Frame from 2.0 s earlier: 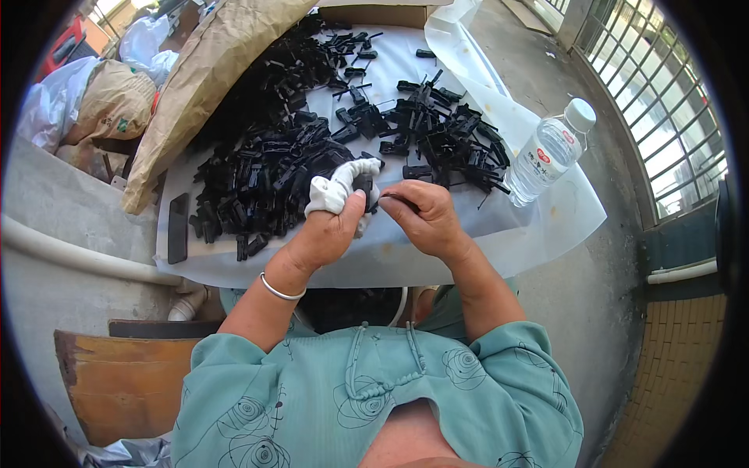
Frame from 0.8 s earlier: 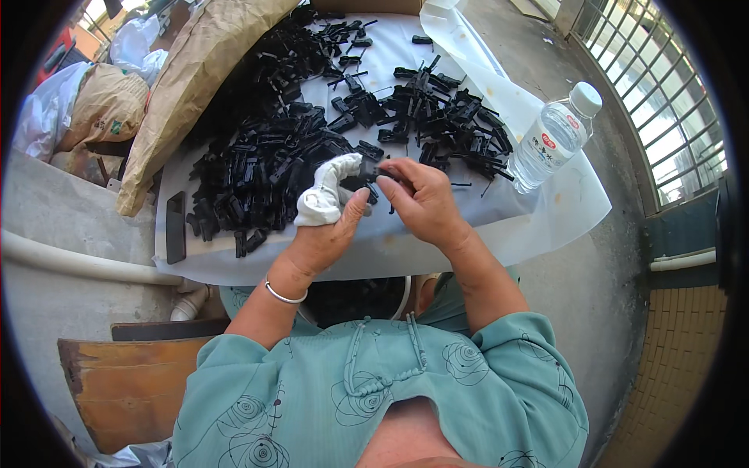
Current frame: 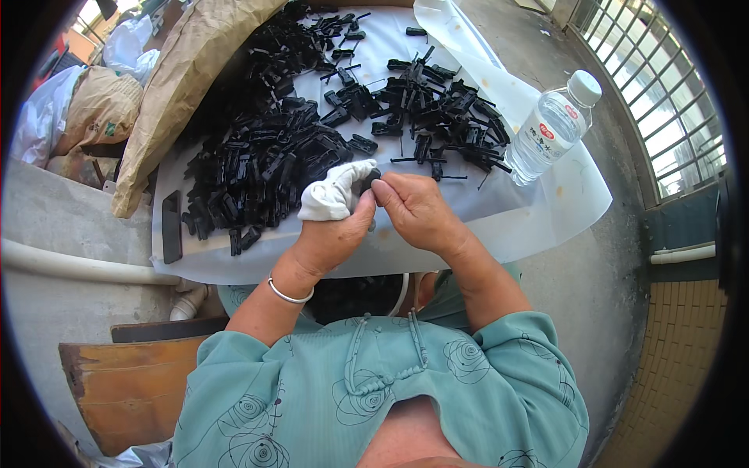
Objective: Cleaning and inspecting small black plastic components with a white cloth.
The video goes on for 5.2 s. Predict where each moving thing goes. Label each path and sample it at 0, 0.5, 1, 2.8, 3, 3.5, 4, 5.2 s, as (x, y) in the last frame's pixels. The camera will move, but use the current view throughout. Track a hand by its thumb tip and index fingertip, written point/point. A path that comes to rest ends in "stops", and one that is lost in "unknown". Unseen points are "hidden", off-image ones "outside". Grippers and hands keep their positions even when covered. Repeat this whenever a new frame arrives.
black plastic part: (369, 180) (359, 191) (356, 194) (365, 197) (361, 188) hidden hidden hidden
black plastic part: (437, 167) (437, 167) (437, 167) (437, 167) (437, 167) (377, 187) (380, 188) (372, 194)
left hand: (370, 194)/(371, 172) (362, 201)/(364, 176) (356, 207)/(359, 181) (365, 210)/(369, 190) (367, 199)/(369, 172) (382, 193)/(377, 168) (382, 201)/(388, 180) (375, 205)/(386, 194)
right hand: (376, 183)/(385, 197) (363, 185)/(360, 205) (359, 192)/(360, 212) (369, 205)/(375, 214) (380, 199)/(390, 205) (406, 209)/(409, 209) (393, 179)/(398, 192) (384, 183)/(392, 187)

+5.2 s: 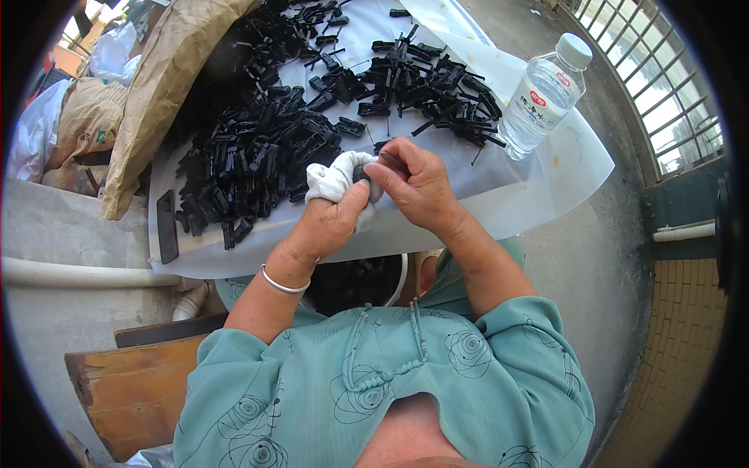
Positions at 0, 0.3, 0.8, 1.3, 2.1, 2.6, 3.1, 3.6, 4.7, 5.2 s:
small metal trimming blade: (392, 165) (395, 165) (399, 165) (404, 165) (403, 167) (402, 168) hidden hidden hidden (406, 152)
black plastic part: (384, 145) (384, 145) (390, 148) (365, 155) (361, 170) (339, 155) (359, 167) hidden hidden hidden
black plastic part: hidden hidden hidden hidden hidden hidden hidden (452, 115) (369, 155) (380, 158)
left hand: (366, 187)/(377, 175) (366, 184)/(373, 164) (289, 142)/(277, 107) (357, 171)/(361, 146) (368, 176)/(368, 153) (346, 162)/(352, 136) (368, 178)/(374, 161) (299, 139)/(284, 85) (360, 168)/(365, 156) (372, 144)/(379, 147)
right hand: (373, 164)/(382, 168) (368, 177)/(377, 187) (399, 152)/(406, 142) (384, 181)/(385, 153) (367, 168)/(378, 182) (379, 174)/(382, 168) (376, 169)/(383, 176) (443, 117)/(448, 98) (376, 179)/(375, 175) (388, 157)/(400, 151)

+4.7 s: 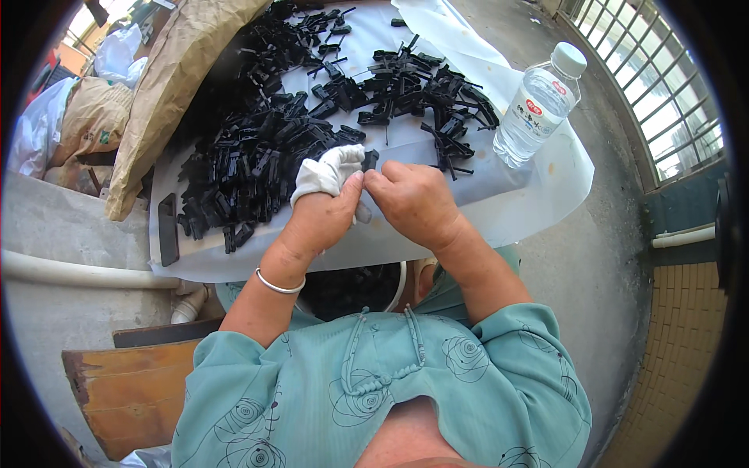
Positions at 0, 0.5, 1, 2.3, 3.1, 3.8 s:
black plastic part: (369, 163) (379, 166) (366, 184) (359, 180) (350, 175) (361, 178)
left hand: (360, 176)/(364, 164) (372, 152)/(378, 155) (376, 184)/(379, 168) (363, 186)/(363, 162) (360, 188)/(366, 163) (365, 191)/(370, 166)
right hand: (375, 186)/(375, 183) (387, 165)/(399, 159) (367, 199)/(370, 185) (363, 176)/(367, 189) (370, 181)/(378, 190) (363, 187)/(371, 195)

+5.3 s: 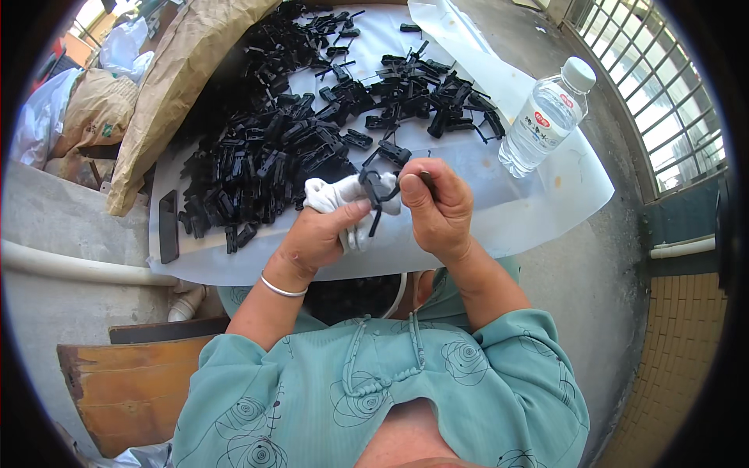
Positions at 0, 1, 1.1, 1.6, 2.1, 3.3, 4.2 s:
small metal trimming blade: (424, 178) hidden hidden (388, 198) (392, 188) (394, 200) hidden
black plastic part: (373, 187) (368, 183) (365, 188) (340, 172) (358, 188) hidden hidden
black plastic part: hidden hidden hidden hidden hidden (368, 214) (376, 194)
left hand: (359, 194)/(375, 176) (372, 201)/(371, 173) (369, 201)/(369, 174) (347, 183)/(347, 160) (364, 204)/(372, 177) (370, 223)/(371, 186) (371, 196)/(376, 174)
right hand: (406, 177)/(406, 175) (379, 185)/(391, 196) (374, 188)/(387, 199) (373, 194)/(371, 186) (374, 195)/(384, 197) (380, 207)/(380, 202) (368, 198)/(380, 193)

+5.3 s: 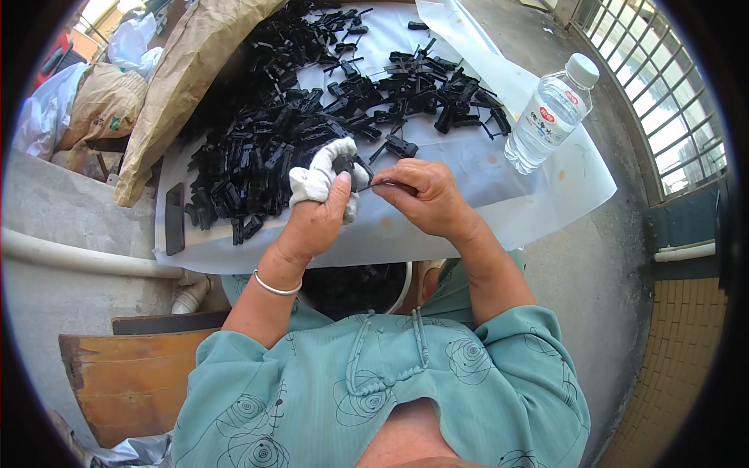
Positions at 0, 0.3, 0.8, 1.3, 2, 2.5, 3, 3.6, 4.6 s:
black plastic part: (400, 147) (400, 147) (400, 147) (401, 160) (397, 148) (363, 185) (358, 171) (365, 174) (360, 178)
black plastic part: (344, 168) (359, 179) (344, 164) hidden hidden hidden hidden hidden hidden
left hand: (347, 174)/(351, 149) (366, 191)/(374, 171) (346, 176)/(347, 142) (358, 180)/(357, 164) (383, 179)/(378, 160) (357, 181)/(369, 173) (367, 176)/(354, 161) (370, 189)/(372, 169) (362, 182)/(371, 158)
right hand: (376, 188)/(378, 182) (374, 188)/(382, 191) (373, 168)/(385, 176) (408, 160)/(419, 152) (404, 168)/(414, 156) (388, 192)/(379, 166) (371, 196)/(376, 187) (382, 173)/(392, 182) (375, 185)/(379, 177)

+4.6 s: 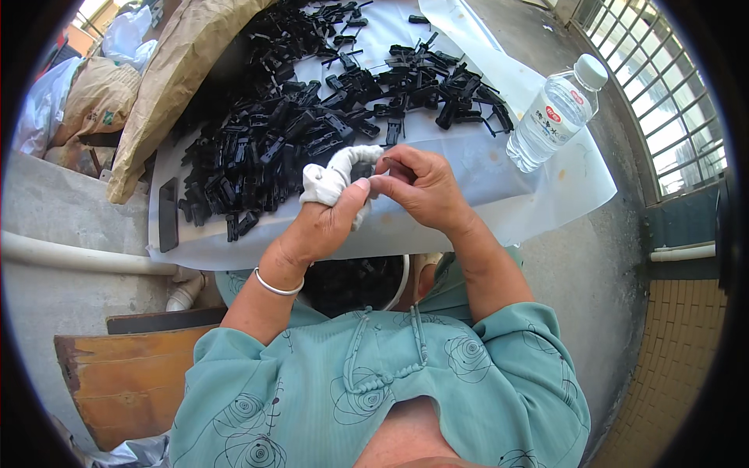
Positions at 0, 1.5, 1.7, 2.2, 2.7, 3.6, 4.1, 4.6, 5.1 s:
small metal trimming blade: (396, 167) (419, 159) (391, 186) hidden hidden hidden hidden (409, 173) hidden
black plastic part: (393, 132) (387, 133) (355, 162) (374, 169) (360, 178) (363, 172) hidden hidden hidden
black plastic part: (447, 115) (447, 115) (447, 115) (447, 115) (447, 115) (447, 115) (443, 114) (383, 181) (381, 173)
left hand: (363, 178)/(372, 153) (330, 157)/(333, 144) (338, 152)/(347, 148) (377, 186)/(379, 164) (369, 183)/(366, 156) (365, 184)/(372, 164) (297, 135)/(291, 97) (378, 190)/(392, 164) (376, 179)/(382, 158)
right hand: (376, 181)/(380, 172) (406, 159)/(410, 150) (377, 191)/(380, 182) (379, 165)/(391, 181) (369, 174)/(369, 186) (367, 177)/(378, 189) (434, 122)/(456, 127) (399, 193)/(398, 170) (365, 224)/(366, 205)

